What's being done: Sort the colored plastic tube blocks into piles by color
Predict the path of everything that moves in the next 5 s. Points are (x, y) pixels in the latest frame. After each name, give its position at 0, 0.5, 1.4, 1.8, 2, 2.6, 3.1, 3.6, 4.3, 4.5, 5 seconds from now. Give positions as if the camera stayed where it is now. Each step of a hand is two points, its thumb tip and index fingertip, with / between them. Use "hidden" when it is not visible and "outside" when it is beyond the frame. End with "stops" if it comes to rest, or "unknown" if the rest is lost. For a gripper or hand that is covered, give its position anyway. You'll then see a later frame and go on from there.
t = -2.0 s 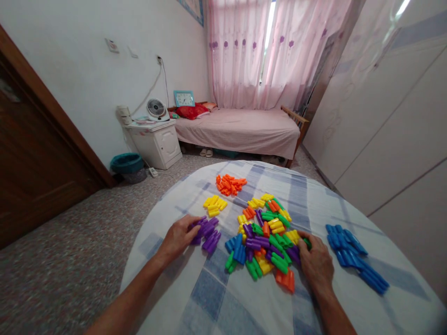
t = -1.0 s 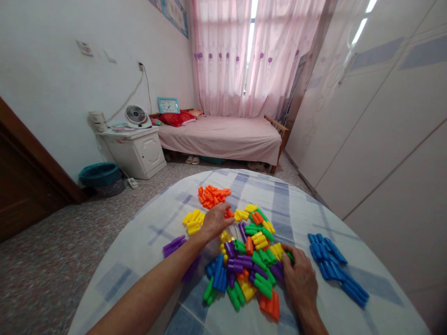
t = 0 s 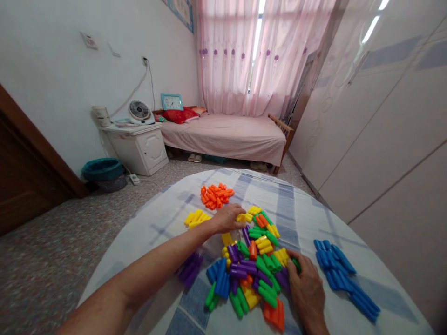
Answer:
yellow tube block: (227, 239) (227, 239) (227, 239) (224, 237) (211, 224) (200, 205) (187, 206) stops
purple tube block: (233, 253) (233, 253) (233, 253) (234, 246) (226, 229) (233, 248) (233, 248) (236, 243) (173, 259) (179, 263) hidden
left hand: (243, 224)/(246, 214) (238, 223)/(243, 216) (218, 232)/(229, 226) (219, 240)/(223, 235) (201, 225)/(206, 219) (190, 213)/(190, 208) (185, 213)/(179, 212) (241, 254)/(238, 243) (182, 261)/(185, 250) (185, 268)/(188, 254) (224, 286)/(221, 277)

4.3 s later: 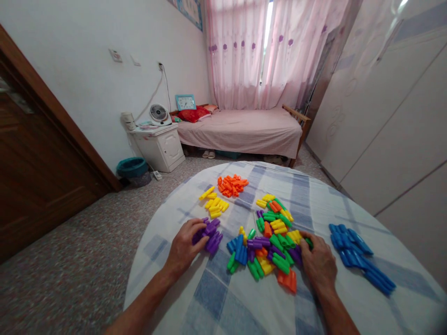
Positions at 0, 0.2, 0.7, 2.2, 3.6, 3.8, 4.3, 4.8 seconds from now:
purple tube block: (258, 243) (258, 243) (258, 243) hidden (202, 211) (201, 225) hidden hidden
left hand: (207, 235)/(209, 226) (210, 240)/(212, 230) (243, 256)/(240, 249) (249, 235)/(251, 227) (205, 207)/(206, 201) (205, 208)/(205, 200) (276, 229)/(277, 225) (284, 228)/(280, 216)

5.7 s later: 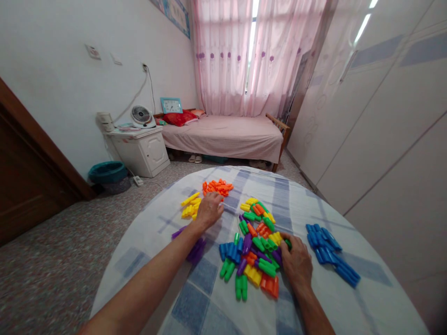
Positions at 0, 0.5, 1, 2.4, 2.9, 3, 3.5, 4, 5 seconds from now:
yellow tube block: (251, 202) (252, 203) (245, 207) (243, 211) (183, 198) (181, 201) (187, 198) (187, 198) hidden
left hand: (222, 205)/(223, 200) (249, 211)/(256, 201) (245, 211)/(247, 207) (244, 213)/(245, 210) (185, 201)/(184, 196) (181, 204)/(180, 201) (213, 225)/(215, 217) (228, 227)/(231, 224) (226, 224)/(234, 226)
right hand: (284, 242)/(280, 236) (284, 242)/(280, 237) (284, 243)/(280, 237) (285, 243)/(281, 237) (284, 243)/(280, 236) (284, 243)/(280, 236) (284, 242)/(280, 236) (294, 240)/(289, 232) (296, 247)/(293, 236)

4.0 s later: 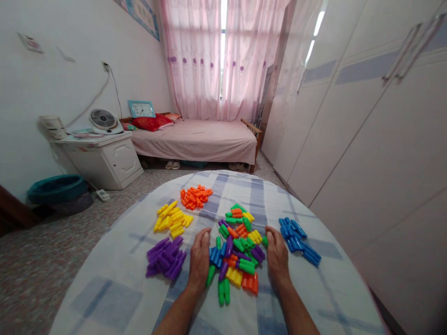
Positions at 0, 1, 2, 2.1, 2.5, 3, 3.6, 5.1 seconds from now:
bunch of blue tube blocks: (297, 238) (297, 238) (271, 213) (270, 212) (273, 215) stops
green tube block: hidden (247, 224) (247, 224) (247, 224) (254, 220) (283, 243) hidden hidden
green tube block: (238, 207) (238, 207) (238, 207) (238, 207) (238, 207) (238, 207) (235, 206) (281, 238)
right hand: (269, 234)/(265, 228) (271, 240)/(269, 230) (265, 216)/(271, 206) (258, 219)/(262, 209) (257, 224)/(254, 216) (281, 246)/(280, 238) (236, 208)/(236, 205) (242, 222)/(238, 214)

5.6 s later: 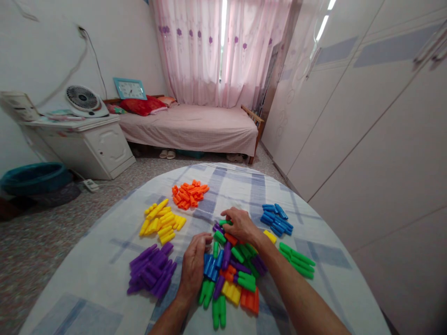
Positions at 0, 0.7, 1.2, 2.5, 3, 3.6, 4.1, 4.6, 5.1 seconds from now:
bunch of blue tube blocks: (277, 220) (277, 220) (277, 220) (277, 220) (277, 220) (257, 203) stops
green tube block: (225, 223) (245, 214) (299, 271) (298, 252) hidden hidden hidden hidden hidden
green tube block: hidden hidden (253, 247) (253, 247) (253, 247) (253, 247) (253, 247) (249, 245) (305, 245)
right hand: (226, 225)/(221, 216) (244, 220)/(239, 216) (301, 276)/(293, 262) (295, 254)/(292, 243) (287, 241)/(292, 224) (257, 212)/(261, 198) (264, 215)/(263, 208) (248, 252)/(246, 241) (304, 245)/(302, 238)

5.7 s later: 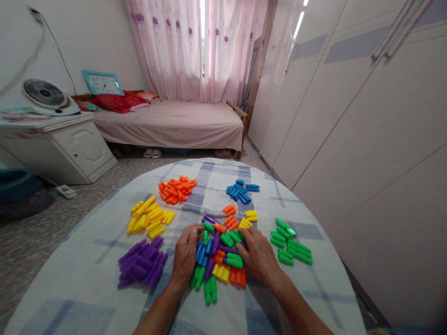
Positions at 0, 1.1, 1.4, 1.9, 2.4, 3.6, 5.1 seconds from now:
purple tube block: hidden (302, 241) (256, 247) (235, 233) hidden hidden hidden
green tube block: (234, 261) (234, 261) (234, 261) (234, 261) (234, 259) (263, 241) (266, 240)
left hand: (196, 228)/(204, 229) (195, 228)/(204, 229) (195, 228)/(204, 229) (201, 234)/(208, 231) (216, 245)/(216, 237) (212, 242)/(213, 232) (212, 241)/(213, 232)
right hand: (238, 244)/(236, 234) (295, 238)/(293, 232) (258, 231)/(254, 229) (259, 230)/(250, 226) (241, 239)/(239, 234) (266, 244)/(257, 232) (296, 232)/(300, 226)

